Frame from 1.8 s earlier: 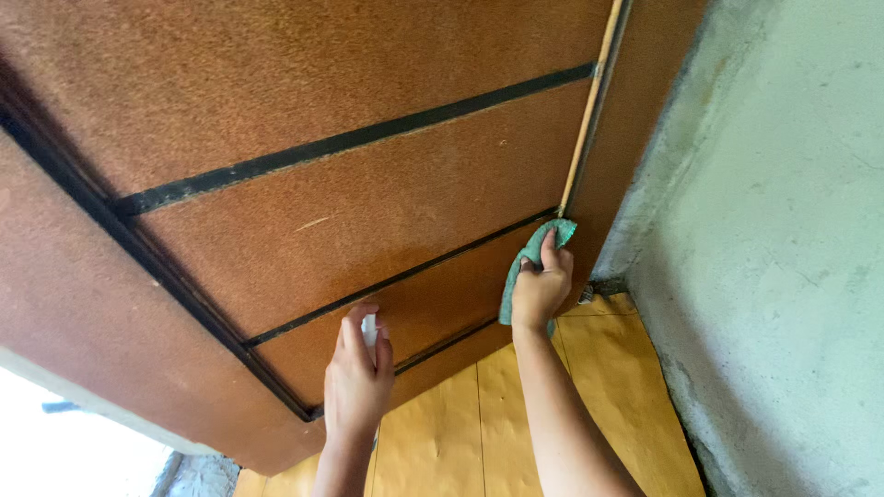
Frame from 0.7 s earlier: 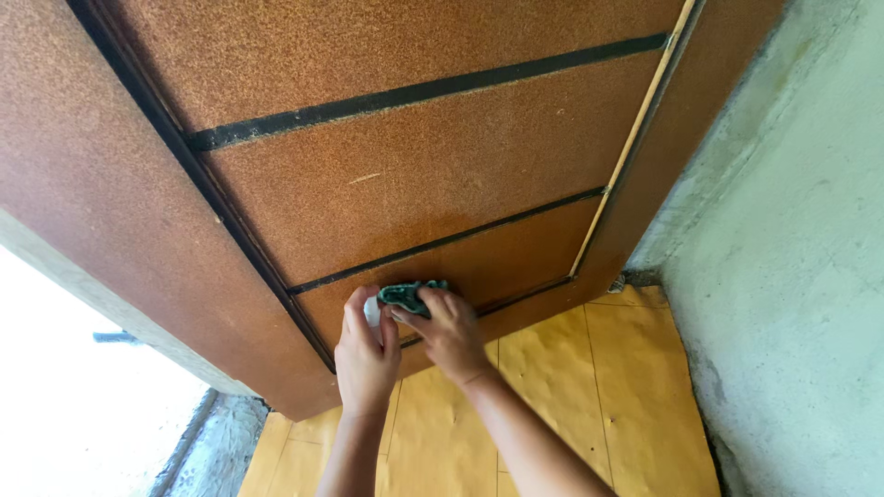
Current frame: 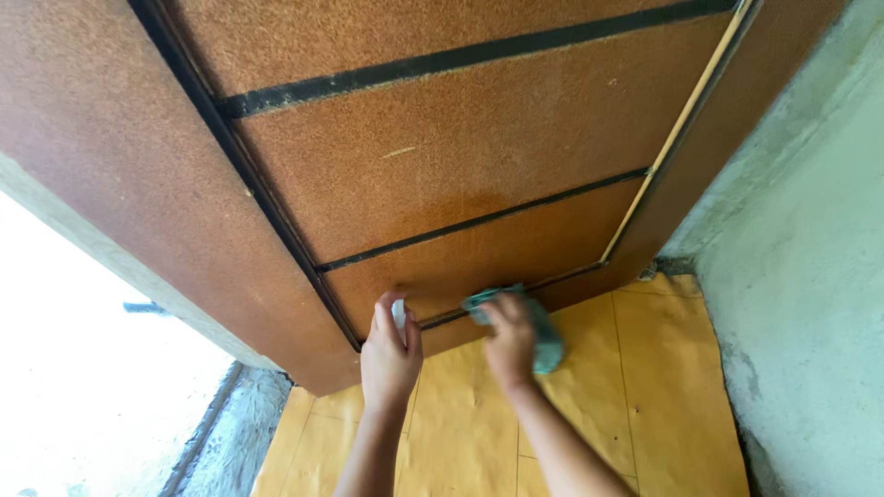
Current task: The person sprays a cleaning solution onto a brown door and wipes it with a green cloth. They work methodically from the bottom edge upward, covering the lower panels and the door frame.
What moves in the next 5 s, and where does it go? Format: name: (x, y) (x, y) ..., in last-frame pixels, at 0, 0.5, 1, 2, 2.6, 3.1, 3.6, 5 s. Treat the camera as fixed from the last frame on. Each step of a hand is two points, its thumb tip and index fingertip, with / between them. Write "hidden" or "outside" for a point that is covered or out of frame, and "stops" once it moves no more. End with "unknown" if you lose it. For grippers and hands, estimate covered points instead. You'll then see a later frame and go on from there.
green cloth: (514, 320) (441, 347) (464, 339) (530, 318) (565, 298) (553, 330) (524, 353) (427, 381)
small white and blue spray bottle: (398, 323) (387, 334) (366, 364) (424, 348) (441, 343) (454, 348) (473, 343) (346, 393)
left hand: (411, 313)/(397, 293) (398, 328)/(384, 304) (377, 352)/(364, 332) (431, 346)/(427, 324) (449, 342)/(444, 320) (461, 346)/(456, 326) (481, 343)/(476, 325) (353, 390)/(347, 371)
right hand: (500, 328)/(486, 306) (442, 339)/(429, 329) (447, 351)/(423, 328) (550, 312)/(536, 288) (569, 293)/(573, 283) (596, 292)/(581, 297) (599, 291)/(588, 297) (441, 361)/(446, 357)

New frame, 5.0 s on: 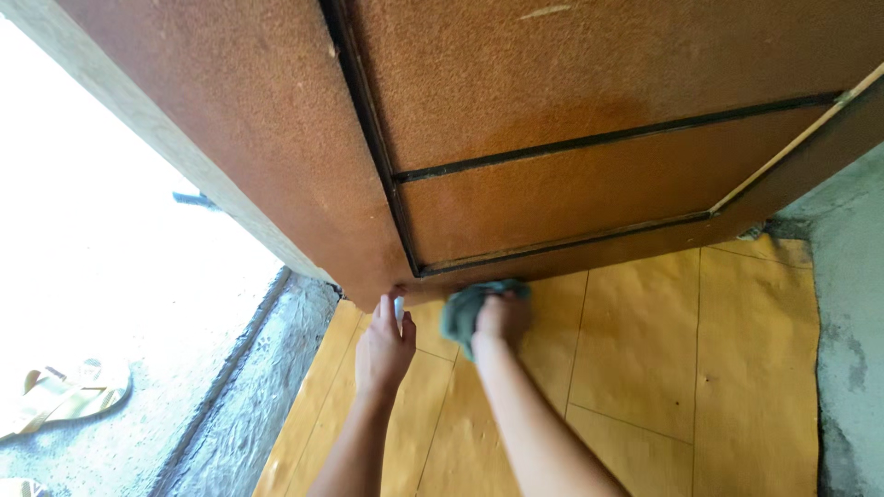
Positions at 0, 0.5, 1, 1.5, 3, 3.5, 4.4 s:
green cloth: (472, 312) (471, 319) (344, 350) (449, 308) (386, 340) (390, 325) (436, 307)
small white and blue spray bottle: (398, 316) (404, 321) (366, 321) (361, 318) (335, 328) (323, 330) (369, 309)
left hand: (406, 315)/(400, 294) (413, 318)/(408, 296) (375, 323)/(363, 292) (368, 316)/(358, 290) (344, 327)/(332, 302) (334, 330)/(319, 307) (380, 305)/(366, 282)
right hand: (490, 295)/(495, 291) (498, 286)/(502, 282) (387, 317)/(387, 309) (468, 284)/(482, 283) (378, 321)/(374, 317) (374, 335)/(374, 323) (437, 293)/(423, 286)

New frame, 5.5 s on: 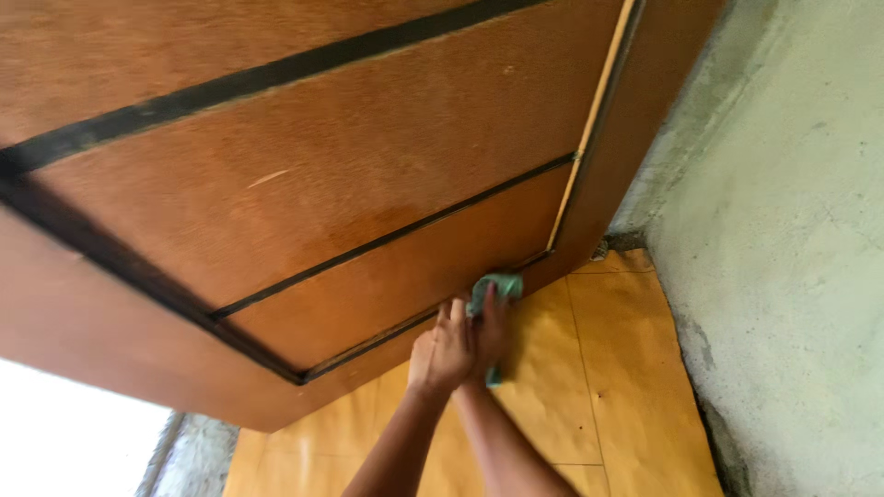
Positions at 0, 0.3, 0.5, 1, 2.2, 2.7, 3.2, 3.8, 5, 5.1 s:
green cloth: (495, 301) (498, 304) (504, 290) (505, 312) (542, 317) (556, 295) (546, 292) (541, 270) (563, 264) (566, 271)
small white and blue spray bottle: (460, 320) (449, 329) (442, 334) (425, 348) (458, 329) (450, 325) (454, 311) (432, 267) (431, 286) (430, 290)
left hand: (470, 322)/(461, 305) (472, 316)/(470, 292) (480, 305)/(476, 283) (494, 309)/(497, 279) (501, 295)/(516, 262) (508, 297)/(520, 262) (522, 275)/(540, 242) (503, 218)/(550, 168) (504, 235)/(549, 182) (505, 240)/(551, 182)
right hand: (477, 298)/(486, 284) (498, 290)/(482, 293) (504, 285)/(480, 287) (501, 288)/(496, 281) (570, 271)/(575, 264) (580, 256)/(588, 246) (570, 257)/(572, 244) (580, 230)/(583, 213) (604, 221)/(618, 205) (599, 226)/(600, 211)

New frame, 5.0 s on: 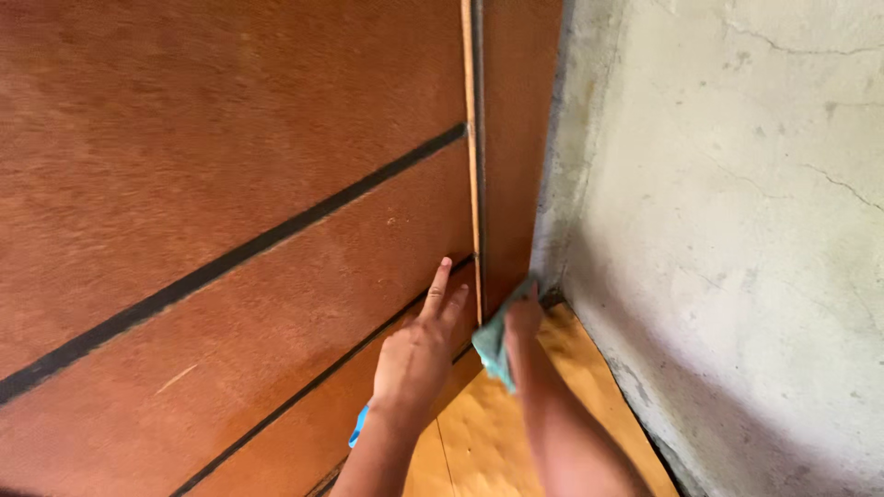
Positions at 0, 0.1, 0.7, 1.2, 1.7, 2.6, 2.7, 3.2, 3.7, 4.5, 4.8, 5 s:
green cloth: (497, 335) (503, 339) (487, 321) (489, 266) (488, 287) (509, 246) (510, 249) (502, 351) (475, 257) (465, 298) (478, 297) (455, 321)
small white and blue spray bottle: (367, 414) (366, 419) (368, 409) (370, 401) (366, 400) (371, 404) (377, 402) (393, 413) (431, 314) (424, 328) (426, 334) (416, 391)
left hand: (425, 344)/(453, 287) (426, 350)/(454, 288) (426, 335)/(458, 269) (427, 322)/(453, 268) (432, 320)/(456, 273) (437, 335)/(470, 282) (438, 334)/(464, 283) (450, 338)/(473, 286) (439, 320)/(416, 291) (432, 331)/(424, 293) (440, 338)/(426, 291) (432, 338)/(415, 293)
right hand: (521, 288)/(528, 271) (518, 292)/(516, 278) (489, 288)/(505, 263) (477, 264)/(500, 233) (485, 262)/(488, 244) (511, 231)/(534, 202) (509, 243)/(534, 215) (509, 313)/(512, 294) (471, 261)/(495, 224) (469, 300)/(473, 263) (477, 295)/(473, 262) (426, 330)/(429, 310)

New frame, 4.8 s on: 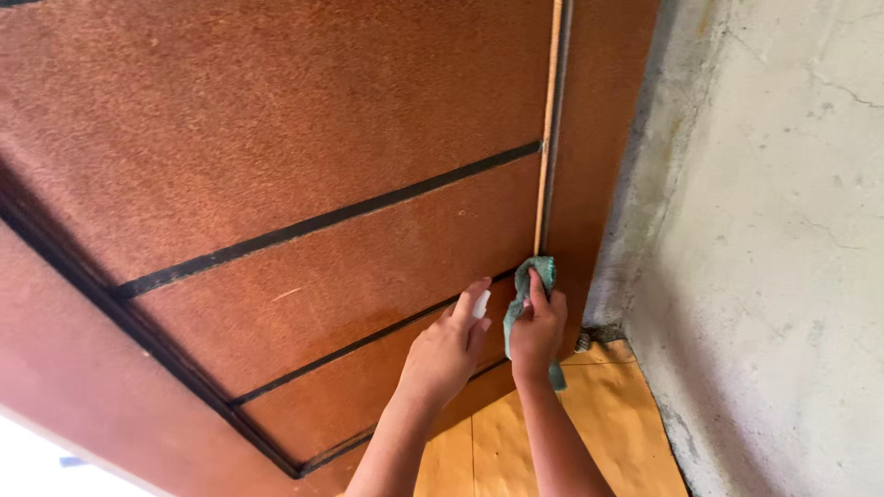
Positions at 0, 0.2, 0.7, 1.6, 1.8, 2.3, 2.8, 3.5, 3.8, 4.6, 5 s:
green cloth: (529, 304) (503, 318) (516, 309) (492, 311) (483, 307) (512, 312) (453, 332) (472, 313) (507, 293) (463, 309) (522, 235)
small white and blue spray bottle: (474, 315) (456, 361) (443, 388) (462, 377) (463, 343) (463, 351) (500, 330) (401, 322) (409, 332) (382, 244) (320, 305)
left hand: (485, 321)/(481, 280) (478, 320)/(472, 280) (461, 331)/(455, 301) (461, 321)/(479, 326) (482, 306)/(473, 324) (475, 316)/(481, 361) (531, 301)/(517, 341) (410, 282)/(420, 327) (420, 294)/(423, 338) (409, 203)/(402, 239) (404, 247)/(369, 275)
right hand: (529, 301)/(530, 271) (476, 319)/(482, 303) (521, 314)/(515, 281) (492, 328)/(483, 295) (477, 325)/(474, 309) (519, 314)/(513, 279) (493, 329)/(468, 314) (480, 302)/(473, 276) (493, 289)/(498, 251) (418, 292)/(395, 268) (527, 240)/(534, 194)

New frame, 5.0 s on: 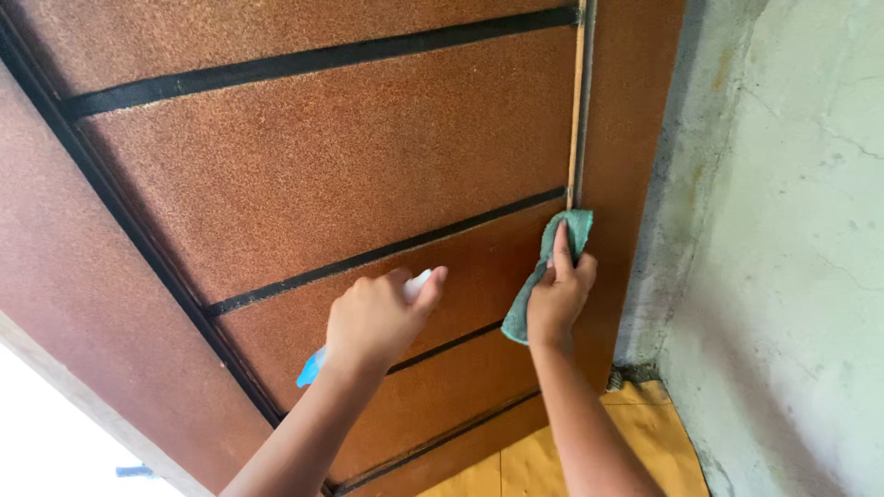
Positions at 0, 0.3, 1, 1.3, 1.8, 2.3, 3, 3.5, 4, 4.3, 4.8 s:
green cloth: (547, 269) (543, 327) (556, 299) (526, 262) (581, 252) (594, 262) (604, 205) (592, 237) (591, 278) (575, 233) (569, 242)
small white and blue spray bottle: (365, 327) (343, 340) (360, 330) (379, 323) (444, 305) (458, 298) (455, 300) (456, 293) (443, 306) (438, 305) (410, 313)
left hand: (439, 277)/(407, 302) (414, 286)/(383, 307) (425, 280)/(398, 305) (442, 274)/(415, 299) (498, 253)/(478, 283) (507, 251)/(488, 275) (507, 253)/(488, 279) (500, 255)/(479, 283) (497, 254)/(477, 287) (492, 251)/(471, 285) (468, 252)/(446, 285)
right hand: (552, 274)/(558, 232) (542, 316)/(555, 286) (542, 297)/(558, 253) (501, 270)/(486, 226) (575, 261)/(576, 211) (589, 257)/(611, 220) (594, 209)/(612, 164) (623, 196)/(629, 189) (622, 241)/(650, 216) (574, 231)/(592, 191) (566, 234)/(590, 192)

